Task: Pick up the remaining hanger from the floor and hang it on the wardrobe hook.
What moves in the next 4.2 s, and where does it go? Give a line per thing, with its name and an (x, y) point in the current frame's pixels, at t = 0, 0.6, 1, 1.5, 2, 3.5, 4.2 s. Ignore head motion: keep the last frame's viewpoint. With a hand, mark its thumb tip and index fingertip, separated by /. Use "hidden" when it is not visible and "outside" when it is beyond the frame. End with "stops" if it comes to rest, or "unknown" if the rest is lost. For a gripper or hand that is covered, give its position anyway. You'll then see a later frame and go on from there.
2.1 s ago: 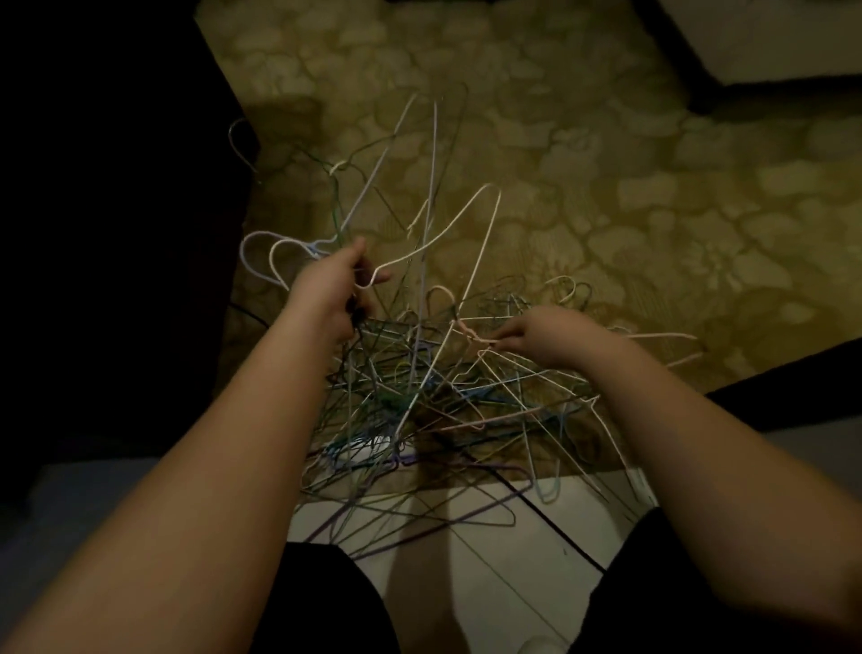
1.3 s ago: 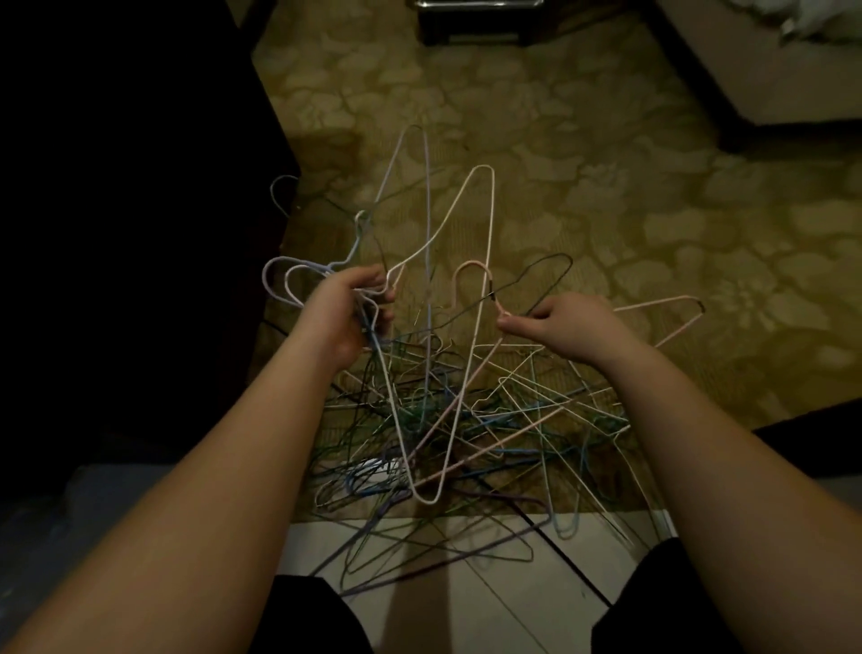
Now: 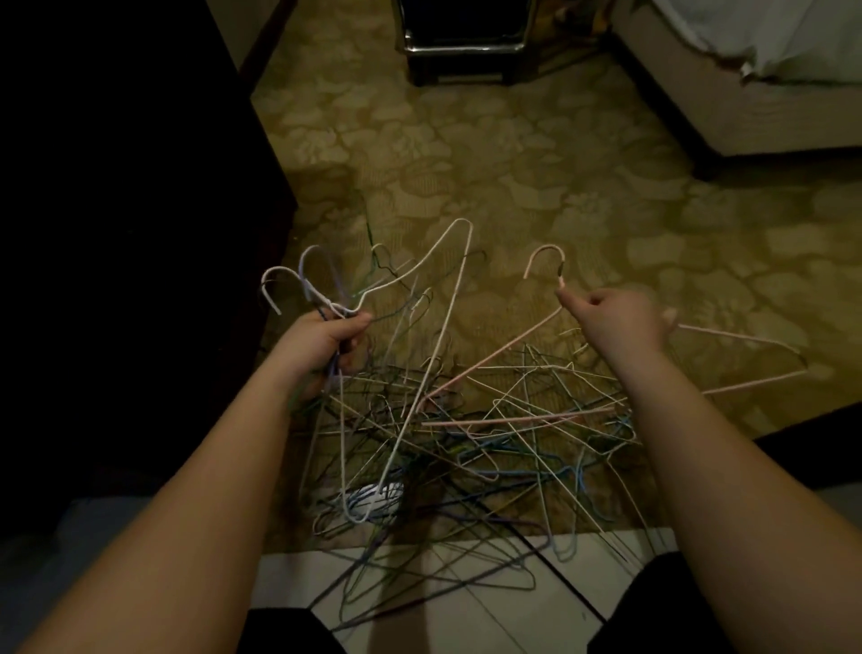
pink hanger: (590, 367) (559, 359) (517, 359) (418, 284) (422, 254) outside hidden
cream hanger with notched shoulders: hidden hidden hidden (557, 377) (564, 388) outside hidden
white wire hanger: (391, 351) (431, 349) (442, 389) (406, 329) (420, 313) outside hidden
thin dark wire hanger: hidden hidden hidden (397, 335) (400, 312) outside hidden
bunch of blue and green hangers: (350, 344) (381, 361) (424, 368) (359, 314) (354, 297) outside hidden
left hand: (370, 320)/(361, 330) (415, 334)/(412, 334) (463, 352)/(472, 356) (368, 295)/(387, 301) (351, 281)/(397, 285) outside unknown
right hand: (563, 282)/(583, 307) (556, 268)/(581, 318) (503, 282)/(519, 308) (531, 325)/(522, 330) (471, 328)/(477, 323) outside unknown

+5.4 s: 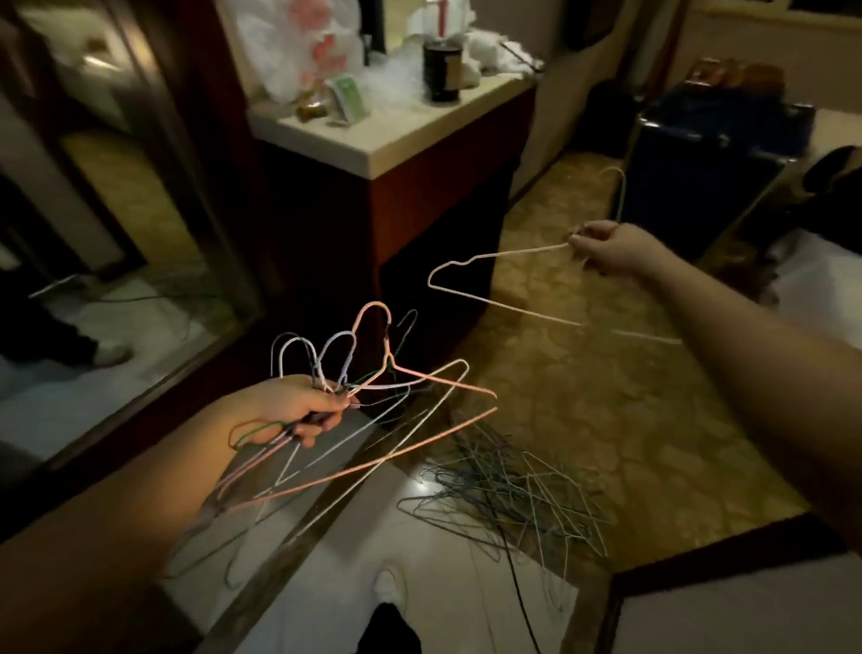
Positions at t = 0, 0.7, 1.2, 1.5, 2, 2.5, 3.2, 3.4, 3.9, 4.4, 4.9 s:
pink hanger: (381, 421) outside hidden hidden hidden hidden hidden hidden hidden hidden hidden
cream hanger with notched shoulders: (559, 283) (136, 611) outside hidden hidden hidden hidden hidden hidden hidden hidden
white wire hanger: (343, 452) outside hidden hidden hidden hidden hidden hidden hidden hidden hidden
thin dark wire hanger: (310, 458) outside hidden hidden hidden hidden hidden hidden hidden hidden hidden
bunch of blue and green hangers: (317, 411) outside hidden hidden hidden hidden hidden hidden hidden hidden hidden
left hand: (347, 403)/(356, 415) outside unknown
right hand: (568, 240)/(565, 241) (44, 506)/(88, 522) outside unknown

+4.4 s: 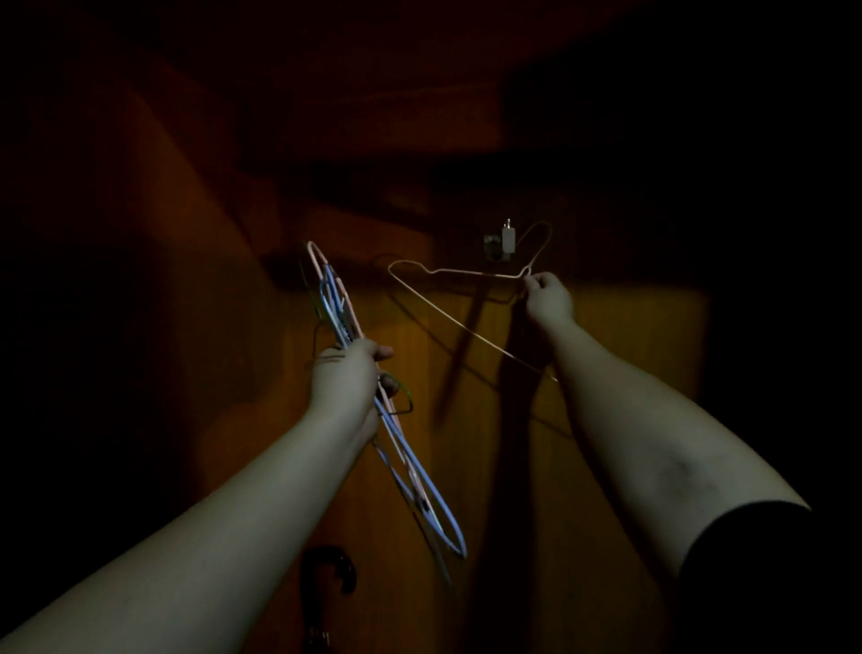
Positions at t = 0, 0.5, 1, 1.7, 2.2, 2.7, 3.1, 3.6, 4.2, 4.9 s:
pink hanger: (368, 371) (373, 397) (385, 409) (378, 460) (356, 472) (314, 510) (293, 583) (316, 598) (445, 514) (569, 419)
cream hanger with notched shoulders: (501, 310) (493, 305) (492, 329) (496, 328) (494, 333) stops
white wire hanger: (377, 394) (378, 415) (387, 424) (388, 465) (366, 472) (313, 522) (298, 584) (303, 602) (343, 576) (352, 507)
bunch of blue and green hangers: (377, 402) (378, 425) (384, 430) (356, 476) (318, 503) (261, 550) (231, 610) (239, 621) (282, 580) (306, 494)
left hand: (380, 351)/(382, 350) (384, 375)/(383, 373) (387, 379)/(388, 375) (371, 415)/(369, 409) (344, 433)/(349, 428) (308, 472)/(311, 472) (296, 522)/(299, 536) (321, 526)/(323, 564) (344, 494)/(342, 524) (338, 425)/(317, 434)
right hand: (530, 276)/(524, 281) (511, 266)/(520, 266) (504, 287)/(507, 287) (506, 292)/(515, 293) unknown

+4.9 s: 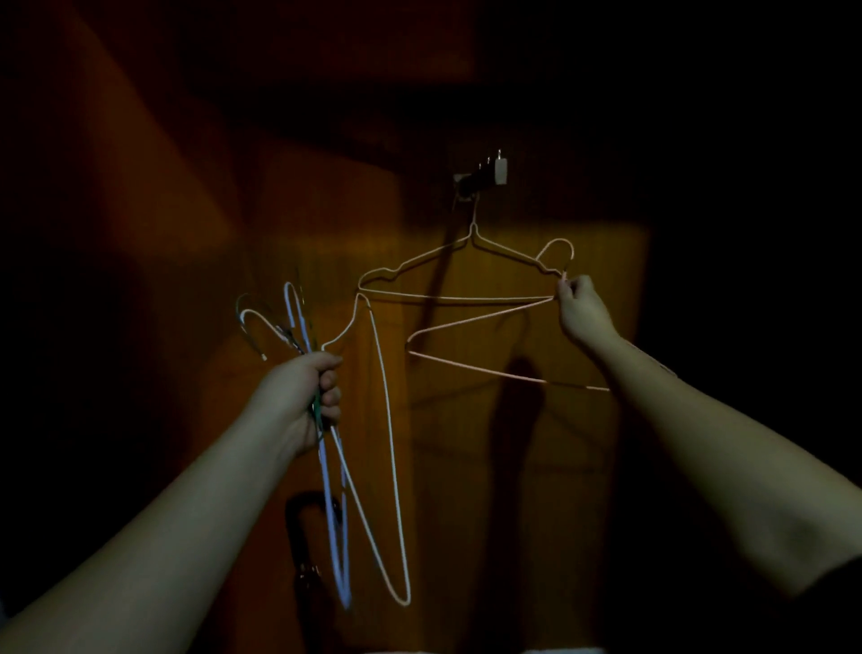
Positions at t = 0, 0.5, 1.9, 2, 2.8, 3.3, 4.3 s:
pink hanger: (541, 344) (508, 269) (463, 269) (463, 268) (467, 269) (470, 268) (456, 276)
white wire hanger: (366, 432) (385, 391) (387, 399) (387, 400) (378, 409) (372, 430) (356, 507)
thin dark wire hanger: hidden (382, 410) (379, 416) (380, 417) (370, 426) (360, 447) (336, 535)
bunch of blue and green hangers: (321, 425) (354, 370) (357, 380) (356, 381) (348, 391) (338, 406) (297, 522)
left hand: (341, 360)/(326, 368) (357, 323)/(349, 323) (363, 332)/(357, 332) (362, 334)/(356, 335) (357, 344)/(350, 345) (351, 358)/(343, 357) (348, 438)/(346, 431)
right hand: (560, 278)/(561, 289) (523, 220)/(524, 222) (470, 212)/(477, 225) (470, 213)/(482, 225) (472, 224)/(478, 218) (477, 226)/(479, 218) (338, 416)/(337, 394)

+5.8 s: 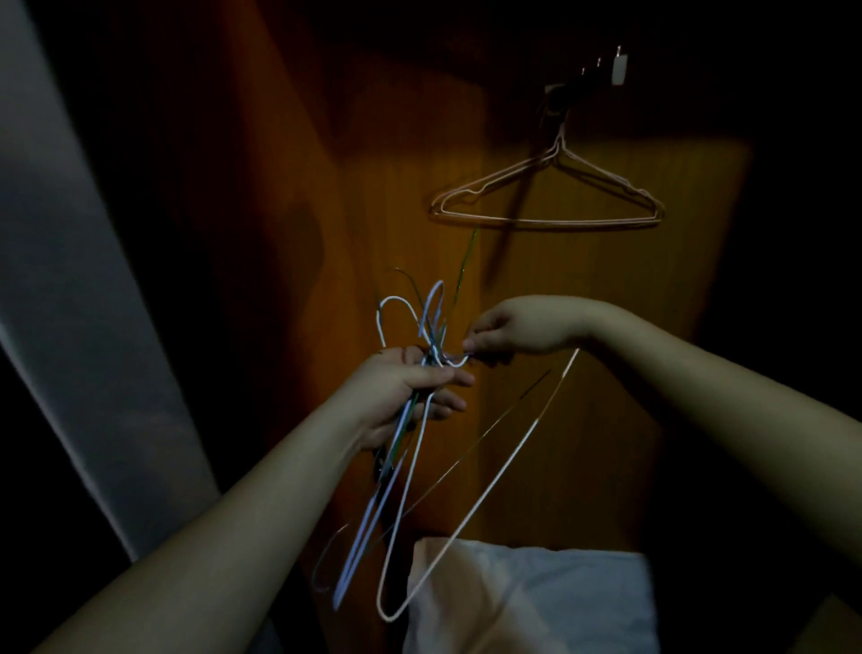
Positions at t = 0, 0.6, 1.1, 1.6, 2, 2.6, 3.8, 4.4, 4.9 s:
white wire hanger: (465, 425) (522, 360) (534, 330) (528, 329) (522, 309) (583, 293) (569, 211) (560, 182) (556, 196)
thin dark wire hanger: (438, 432) (464, 408) (447, 405) (431, 394) (438, 393) (398, 444) (459, 327) (468, 327) (466, 336)
bunch of blue and green hangers: (401, 432) (402, 439) (378, 440) (380, 434) (394, 445) (389, 443) (462, 296) (471, 296) (468, 308)
left hand: (455, 370)/(456, 364) (462, 380)/(464, 381) (445, 383)/(444, 395) (428, 369)/(423, 375) (426, 388)/(419, 392) (412, 386)/(403, 396) (446, 241)/(444, 255) (454, 239)/(454, 251) (454, 253)/(453, 266)
right hand: (457, 342)/(469, 361) (480, 319)/(501, 320) (479, 324)/(509, 313) (470, 306)/(497, 296) (485, 253)/(518, 275) (578, 227)/(589, 253) (598, 177)/(593, 181) (586, 146)/(581, 148) (578, 156)/(574, 158)

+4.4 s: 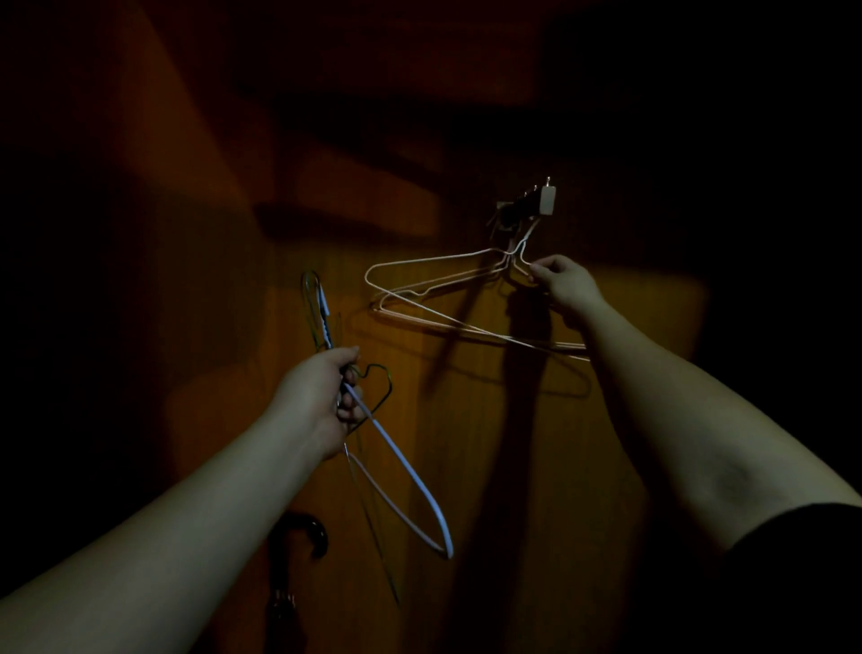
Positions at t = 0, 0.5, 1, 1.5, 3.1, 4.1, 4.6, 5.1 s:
white wire hanger: (501, 299) (497, 313) (504, 310) (502, 309) (493, 321) stops
thin dark wire hanger: (357, 465) (353, 477) (359, 484) (357, 490) (384, 554) (381, 577) (410, 550) (526, 476)
bunch of blue and green hangers: (368, 425) (363, 440) (368, 446) (365, 448) (305, 604) (337, 601) (313, 572) (330, 544)
left hand: (362, 351)/(352, 367) (359, 367)/(349, 385) (365, 375)/(351, 395) (364, 378)/(358, 390) (369, 494)/(366, 510) (343, 512)/(351, 512) (306, 508)/(312, 510) (312, 498)/(319, 498)
right hand: (535, 265)/(530, 266) (526, 273)/(523, 274) (520, 269)/(534, 275) (521, 267)/(541, 275) (363, 503)/(382, 485) (356, 509)/(361, 502) (405, 485)/(411, 482) (540, 403)/(539, 409)

